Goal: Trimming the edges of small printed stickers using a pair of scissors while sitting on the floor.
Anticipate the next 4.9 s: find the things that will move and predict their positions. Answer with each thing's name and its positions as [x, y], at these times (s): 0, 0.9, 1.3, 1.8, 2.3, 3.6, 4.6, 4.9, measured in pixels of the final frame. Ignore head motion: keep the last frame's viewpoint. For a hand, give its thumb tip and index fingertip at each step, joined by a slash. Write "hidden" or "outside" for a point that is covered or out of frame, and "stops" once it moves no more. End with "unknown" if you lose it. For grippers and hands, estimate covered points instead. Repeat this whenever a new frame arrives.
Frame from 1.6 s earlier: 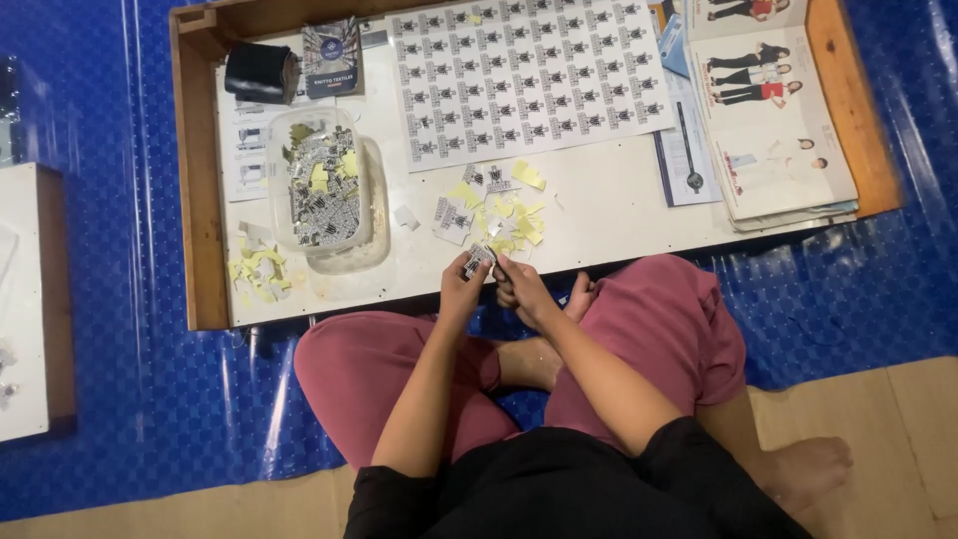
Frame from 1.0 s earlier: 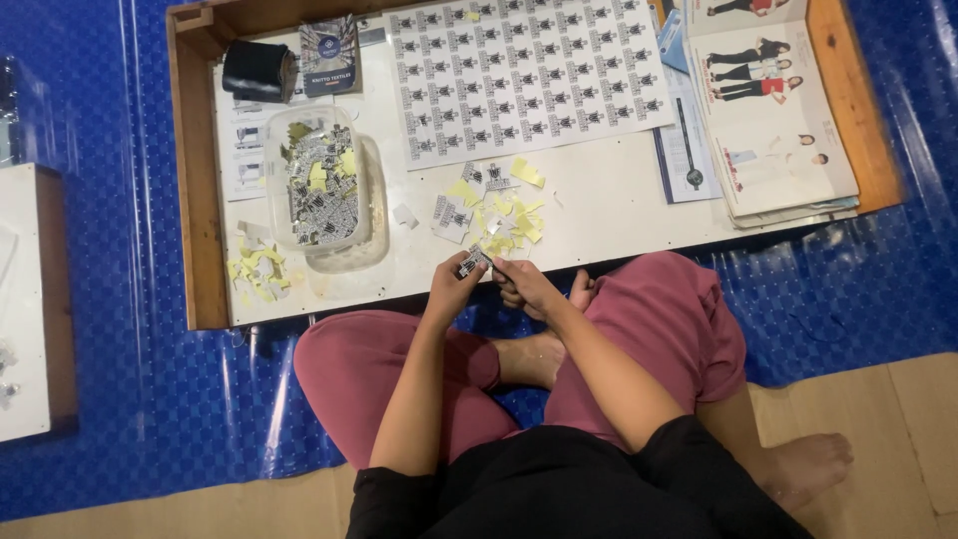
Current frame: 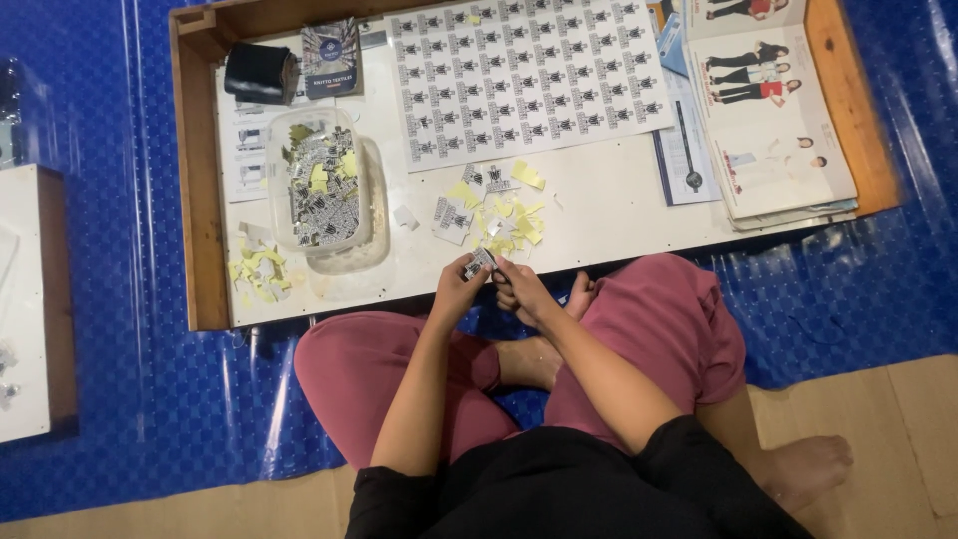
small black scissors: [497, 269] [499, 272] [500, 273] [495, 268] [494, 266] [496, 266] [513, 240] [510, 236]
right hand: [496, 255]/[503, 279] [498, 255]/[503, 279] [498, 255]/[504, 280] [498, 257]/[504, 281] [498, 256]/[506, 281] [498, 253]/[501, 278] [520, 228]/[504, 251] [508, 235]/[499, 239]

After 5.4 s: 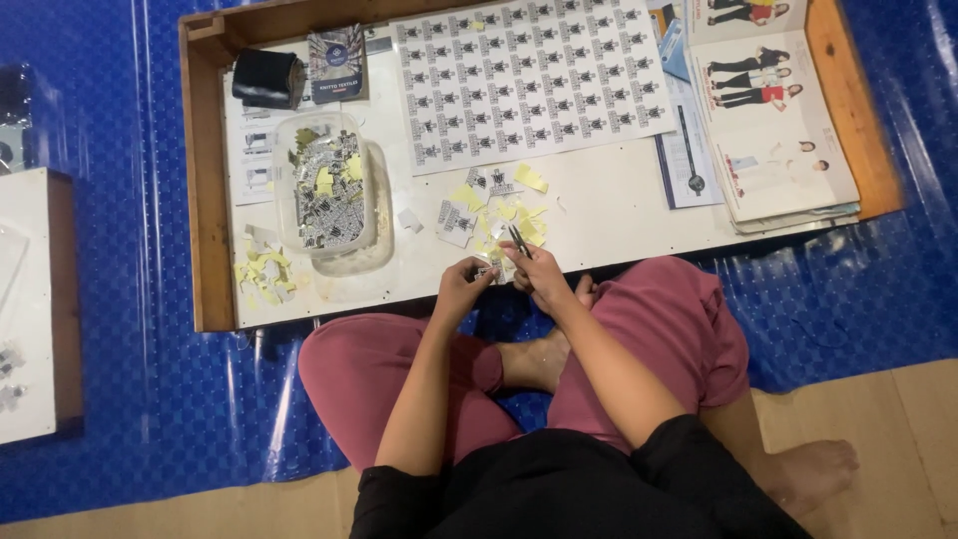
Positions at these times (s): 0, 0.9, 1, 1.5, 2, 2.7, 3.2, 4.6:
small black scissors: [519, 243] [523, 243] [524, 245] [537, 242] [516, 250] [502, 265] [501, 266] [523, 242]
small printed sticker: [486, 271] [481, 261] [482, 260] [488, 263] [485, 259] [481, 258] [482, 258] [501, 257]
left hand: [497, 274]/[492, 274] [475, 253]/[477, 260] [474, 252]/[475, 260] [478, 254]/[477, 261] [480, 253]/[484, 262] [491, 266]/[488, 265] [489, 266]/[487, 264] [492, 262]/[498, 271]
right hand: [505, 249]/[502, 246] [517, 243]/[513, 239] [509, 244]/[507, 238] [520, 247]/[523, 239] [503, 258]/[505, 260] [507, 249]/[499, 276] [507, 249]/[503, 276] [508, 249]/[510, 248]

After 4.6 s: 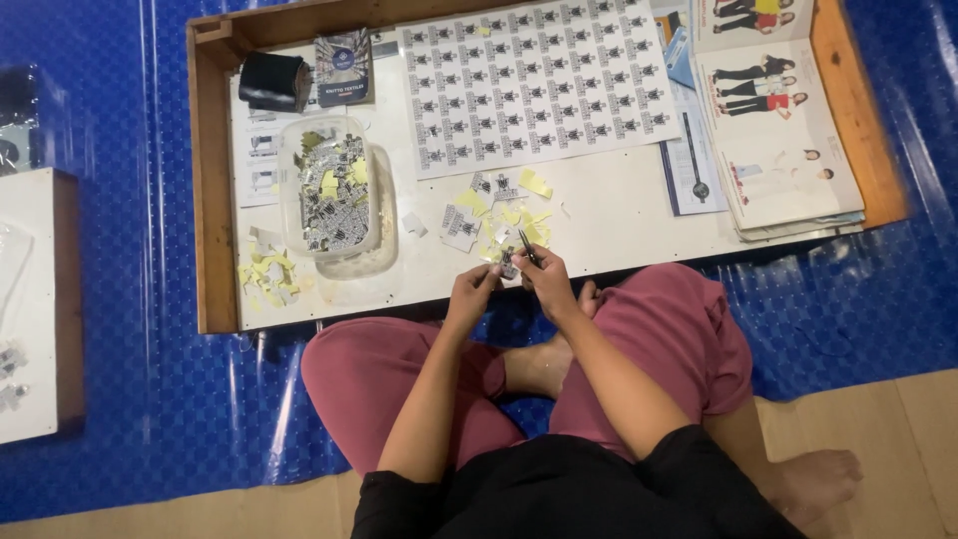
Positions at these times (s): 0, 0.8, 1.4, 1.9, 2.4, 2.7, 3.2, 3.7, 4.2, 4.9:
small black scissors: [528, 250] [451, 225] [395, 186] [566, 250] [525, 260] [518, 259] [535, 243] [523, 256] [509, 259] [501, 277]
small printed sticker: [506, 265] [423, 219] hidden hidden hidden hidden hidden hidden hidden hidden
small printed sticker: [460, 228] hidden hidden [470, 229] [465, 233] [487, 248] [499, 259] [490, 263] [472, 256] [478, 258]
left hand: [498, 269]/[503, 279] [400, 246]/[408, 244] [394, 244]/[393, 240] [483, 249]/[460, 234] [465, 248]/[459, 240] [474, 257]/[466, 248] [499, 272]/[493, 271] [498, 277]/[494, 280] [482, 264]/[480, 268] [489, 267]/[484, 276]
right hand: [514, 257]/[516, 256] [432, 231]/[438, 234] [382, 190]/[391, 192] [553, 254]/[551, 258] [514, 262]/[514, 267] [499, 263]/[502, 262] [522, 254]/[521, 251] [503, 264]/[507, 266] [517, 251]/[502, 270] [501, 260]/[496, 285]

